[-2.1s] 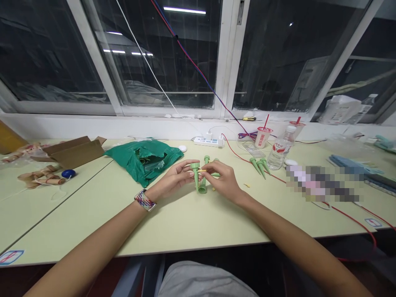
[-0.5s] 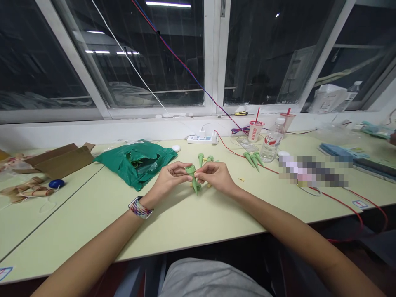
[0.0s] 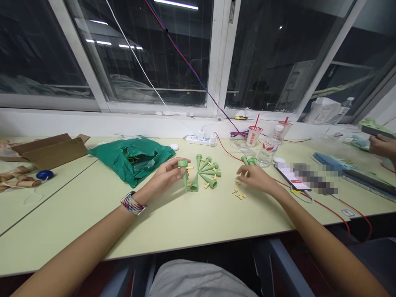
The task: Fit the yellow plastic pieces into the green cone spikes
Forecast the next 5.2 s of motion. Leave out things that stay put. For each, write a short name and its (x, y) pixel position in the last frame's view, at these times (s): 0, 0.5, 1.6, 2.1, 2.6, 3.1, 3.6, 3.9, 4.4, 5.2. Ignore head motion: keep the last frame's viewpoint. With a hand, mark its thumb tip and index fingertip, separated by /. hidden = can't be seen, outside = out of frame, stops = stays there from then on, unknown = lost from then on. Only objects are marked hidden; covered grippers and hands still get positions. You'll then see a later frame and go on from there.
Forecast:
green cone spike: (184, 172) (181, 173) (189, 176) (189, 175) (189, 177) (187, 185) (189, 181) (186, 186) (188, 177) (187, 182)
yellow plastic valve: (189, 167) (186, 167) (193, 174) (193, 173) (193, 175) (193, 180) (194, 175) (192, 181) (195, 174) (193, 177)
small yellow plastic pin: hidden (210, 168) (195, 174) stops
left hand: (185, 170)/(188, 162) (189, 172)/(187, 166) (198, 178)/(194, 172) (198, 178)/(195, 171) (197, 179)/(194, 172) (194, 183)/(192, 183) (197, 180)/(196, 173) (195, 182)/(194, 183) (197, 181)/(194, 171) (197, 181)/(198, 172)
right hand: (235, 178)/(236, 177) (213, 170)/(214, 170) (196, 175)/(195, 176) (196, 175)/(195, 176) (198, 176)/(196, 178) (201, 179)/(197, 186) (198, 178)/(196, 180) (198, 181)/(196, 188) (199, 175)/(199, 178) (197, 180)/(202, 184)

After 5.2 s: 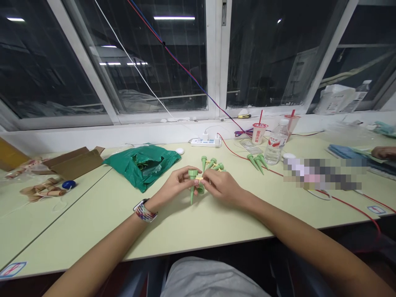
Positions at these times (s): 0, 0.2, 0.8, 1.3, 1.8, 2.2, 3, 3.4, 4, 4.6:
green cone spike: (192, 183) (195, 180) (193, 177) (197, 186) (195, 180) (193, 177) (190, 167) (191, 175) (193, 178) (192, 180)
yellow plastic valve: (198, 177) (201, 179) (200, 177) (200, 181) (200, 179) (200, 177) (189, 164) (188, 172) (190, 176) (188, 178)
small yellow plastic pin: (201, 177) (203, 179) (202, 177) (202, 177) (203, 178) (202, 178) (189, 161) (188, 170) hidden hidden
left hand: (202, 181)/(203, 172) (200, 184)/(199, 172) (200, 184)/(199, 174) (206, 186)/(205, 178) (204, 184)/(202, 177) (203, 183)/(198, 174) (190, 168)/(185, 167) (187, 173)/(185, 179) (188, 179)/(185, 186) (187, 179)/(182, 187)
right hand: (202, 180)/(207, 184) (202, 174)/(208, 184) (202, 176)/(208, 186) (203, 181)/(206, 187) (202, 180)/(205, 187) (204, 175)/(207, 187) (219, 155)/(217, 167) (218, 155)/(217, 168) (216, 157)/(215, 170) (213, 160)/(213, 173)

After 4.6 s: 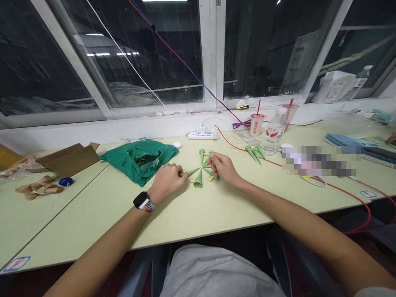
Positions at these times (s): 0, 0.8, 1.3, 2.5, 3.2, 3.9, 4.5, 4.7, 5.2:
yellow plastic valve: (186, 172) (177, 175) stops
green cone spike: (251, 152) (251, 152) (251, 152) (249, 151) (161, 157) (155, 157) (165, 157) (166, 158) (167, 161)
left hand: (184, 173)/(180, 181) (169, 166)/(172, 170) (171, 173)/(174, 174) (165, 163)/(170, 161) (165, 150)/(164, 149) (151, 148)/(157, 147) (160, 152)/(166, 145) (164, 152)/(169, 147) (167, 152)/(172, 151)
right hand: (210, 153)/(210, 165) (227, 144)/(226, 154) (250, 166)/(249, 170) (252, 155)/(250, 153) (168, 162)/(168, 161) (176, 168)/(176, 166) (173, 153)/(172, 152) (174, 155)/(171, 153) (175, 155)/(171, 156)

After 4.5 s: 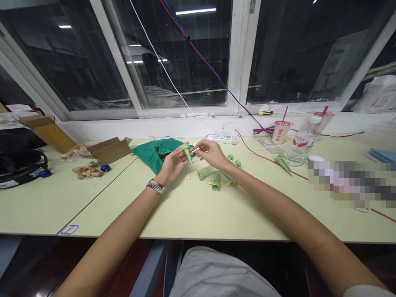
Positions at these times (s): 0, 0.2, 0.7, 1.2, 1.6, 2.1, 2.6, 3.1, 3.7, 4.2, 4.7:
green cone spike: (188, 154) (189, 156) (190, 158) (187, 158) (187, 157) (187, 160) (185, 160) (183, 169) (183, 169) (184, 162) (190, 155)
yellow plastic valve: (194, 150) (195, 152) (194, 153) (193, 154) (191, 154) (191, 155) (189, 156) (184, 164) (184, 165) (188, 158) (193, 151)
left hand: (184, 149)/(189, 144) (187, 150)/(192, 145) (190, 150)/(194, 150) (190, 150)/(192, 154) (189, 148)/(193, 153) (186, 148)/(188, 154) (182, 146)/(189, 146) (180, 144)/(192, 148) (182, 146)/(191, 149) (182, 143)/(190, 146) (190, 148)/(191, 149)
right hand: (196, 151)/(194, 151) (196, 153)/(194, 152) (197, 154)/(194, 155) (196, 155)/(195, 158) (191, 156)/(192, 157) (187, 156)/(191, 156) (187, 158)/(190, 157) (183, 166)/(185, 166) (183, 167)/(185, 167) (187, 159)/(189, 158) (189, 153)/(194, 152)

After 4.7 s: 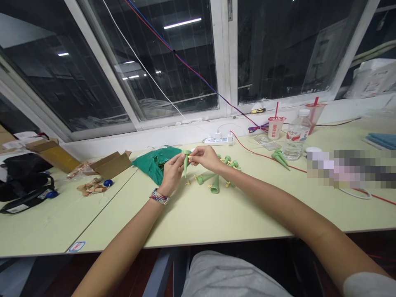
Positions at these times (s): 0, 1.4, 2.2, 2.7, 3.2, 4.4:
green cone spike: (186, 162) (185, 161) (196, 169) (202, 170) (204, 175) (201, 169)
yellow plastic valve: (189, 158) (188, 158) (200, 167) (207, 171) (210, 172) (208, 170)
left hand: (185, 155)/(187, 156) (189, 157)/(184, 153) (199, 165)/(196, 159) (206, 172)/(203, 163) (203, 176)/(205, 169) (207, 173)/(202, 165)
right hand: (185, 159)/(190, 158) (251, 166)/(250, 167) (215, 167)/(214, 167) (209, 171)/(210, 173) (206, 163)/(213, 178) (210, 171)/(212, 172)

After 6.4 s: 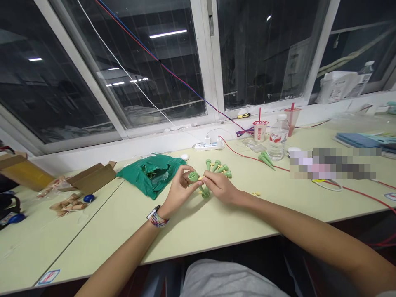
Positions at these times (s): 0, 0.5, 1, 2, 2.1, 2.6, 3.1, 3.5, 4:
green cone spike: (196, 179) (195, 170) (195, 175) stops
yellow plastic valve: (200, 178) (195, 165) (193, 170) (194, 172) (195, 172) (192, 171) stops
small yellow plastic pin: (203, 178) (196, 163) (195, 168) (196, 170) (196, 170) hidden hidden hidden hidden
left hand: (202, 181)/(195, 174) (190, 166)/(190, 163) (193, 170)/(190, 172) (193, 173)/(191, 177) (193, 173)/(191, 177) (193, 172)/(190, 178) (192, 173)/(190, 177) (191, 173)/(189, 178) (189, 172)/(188, 178)
right hand: (203, 178)/(209, 186) (212, 160)/(214, 169) (216, 156)/(216, 164) (215, 158)/(215, 166) (215, 158)/(215, 165) (220, 155)/(220, 162) (220, 157)/(220, 162) (222, 155)/(221, 160) (234, 152)/(235, 155)

